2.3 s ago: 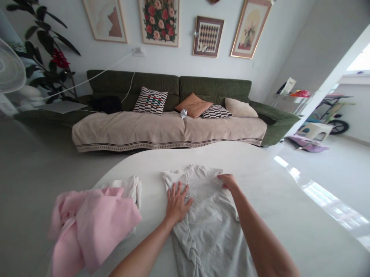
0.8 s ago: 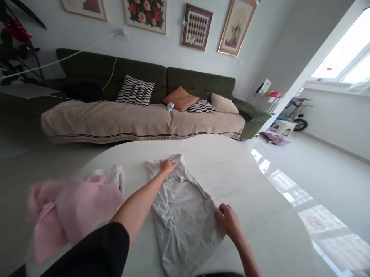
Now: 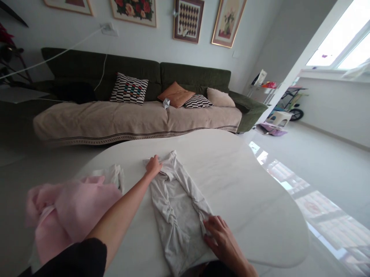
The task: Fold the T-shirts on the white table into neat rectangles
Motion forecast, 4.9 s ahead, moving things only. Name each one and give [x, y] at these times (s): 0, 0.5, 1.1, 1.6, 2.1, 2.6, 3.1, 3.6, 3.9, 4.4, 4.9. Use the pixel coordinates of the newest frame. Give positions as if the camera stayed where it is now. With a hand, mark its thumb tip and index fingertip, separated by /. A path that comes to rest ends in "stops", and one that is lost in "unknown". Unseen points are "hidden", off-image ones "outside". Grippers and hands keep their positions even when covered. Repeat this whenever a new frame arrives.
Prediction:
light grey T-shirt: [179, 210] [177, 204] [165, 211] [160, 240] outside [161, 226] [154, 225] [157, 227] [158, 206] [174, 224] [183, 251]
left hand: [162, 162]/[161, 159] [185, 169]/[177, 158] [162, 273]/[162, 232] outside [135, 263]/[137, 259] [141, 196]/[143, 198] [142, 199]/[139, 191] [144, 193]/[145, 192] [137, 218]/[143, 202] [161, 226]/[166, 210] outside/[184, 262]
right hand: [210, 235]/[203, 223] [193, 238]/[197, 214] [177, 261]/[187, 226] outside/[181, 265] [197, 258]/[192, 252] [179, 191]/[178, 189] [175, 200]/[176, 187] [175, 188]/[175, 185] [193, 186]/[192, 178] [164, 245]/[170, 221] [205, 218]/[194, 207]

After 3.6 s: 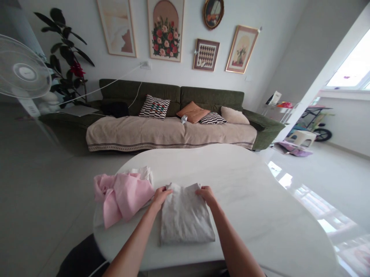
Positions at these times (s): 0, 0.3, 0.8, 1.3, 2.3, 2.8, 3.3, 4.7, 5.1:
light grey T-shirt: [186, 213] [197, 187] [201, 212] [209, 233] [224, 189] [240, 173] [248, 172] stops
pink printed T-shirt: [122, 195] [122, 195] [122, 195] [122, 195] [122, 195] [122, 195] [122, 195] [200, 213] [182, 197]
left hand: [172, 190]/[172, 189] [178, 198]/[180, 188] [187, 216]/[190, 205] [201, 254]/[207, 247] [172, 236]/[177, 225] unknown
right hand: [197, 189]/[196, 187] [215, 184]/[214, 178] [189, 233]/[193, 215] [223, 217]/[213, 208] [213, 206]/[217, 196] [226, 184]/[228, 178] [223, 172]/[224, 170] [207, 275]/[203, 270] [201, 242]/[202, 249]

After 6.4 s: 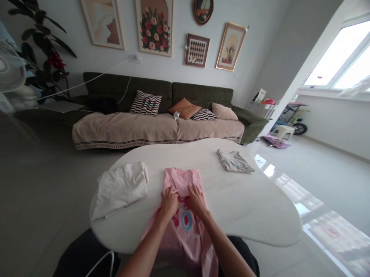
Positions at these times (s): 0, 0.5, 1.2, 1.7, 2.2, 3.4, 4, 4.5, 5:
pink printed T-shirt: [183, 218] [187, 209] [186, 194] [187, 186] [189, 189] [179, 189] [185, 192] [187, 170] [203, 160]
left hand: [176, 198]/[180, 198] [155, 189]/[153, 182] [161, 172]/[156, 161] [178, 200]/[177, 188] [177, 207]/[177, 192] [176, 190]/[178, 178] [179, 179]/[183, 177] [155, 142]/[160, 139] [163, 171]/[167, 170]
right hand: [190, 200]/[187, 189] [223, 188]/[222, 192] [220, 164]/[224, 157] unknown

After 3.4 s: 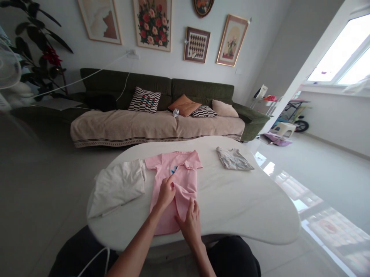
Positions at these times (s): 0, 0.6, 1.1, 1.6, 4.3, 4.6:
pink printed T-shirt: [176, 187] [183, 190] [185, 168] [200, 158] [186, 155] [187, 186]
left hand: [174, 188]/[176, 176] [176, 177]/[180, 175] [151, 140]/[157, 136] [159, 170]/[163, 168] [154, 168]/[156, 164] [158, 210]/[157, 206]
right hand: [182, 213]/[191, 197] [206, 207]/[201, 201] [229, 138]/[224, 138] [250, 184]/[246, 178] [231, 167]/[224, 161] [227, 208]/[218, 202]

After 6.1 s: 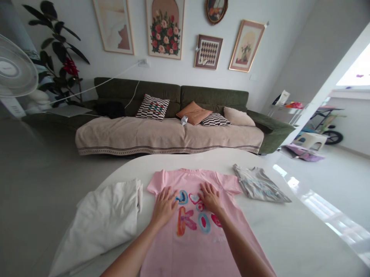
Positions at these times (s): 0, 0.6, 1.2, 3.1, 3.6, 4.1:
pink printed T-shirt: [195, 223] [199, 219] [199, 230] [209, 241] [209, 236] [208, 237]
left hand: [177, 201]/[179, 190] [177, 200]/[177, 188] [165, 182]/[163, 177] [171, 179]/[174, 174] [168, 175]/[168, 176] [174, 186]/[174, 177]
right hand: [202, 193]/[204, 185] [235, 187]/[239, 185] [191, 208]/[195, 195] unknown

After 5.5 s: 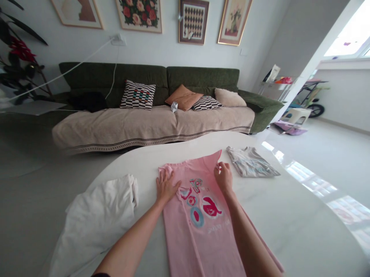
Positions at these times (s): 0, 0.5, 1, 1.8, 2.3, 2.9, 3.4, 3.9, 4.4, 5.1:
pink printed T-shirt: [202, 213] [197, 220] [198, 227] [193, 220] [193, 221] [192, 222] [192, 220] [197, 229] [195, 239] outside
left hand: [180, 182]/[174, 171] [178, 181]/[174, 174] [175, 169]/[174, 170] [199, 180]/[194, 169] [179, 171]/[179, 170] [175, 170]/[176, 168] [202, 182]/[197, 168] [210, 205]/[203, 185] outside outside
right hand: [217, 169]/[216, 168] [211, 216]/[210, 205] [235, 264]/[232, 268] [222, 253]/[220, 230] [222, 254]/[222, 230] [223, 254]/[222, 231] [222, 261]/[220, 237] outside/[224, 273] outside/[223, 275] outside

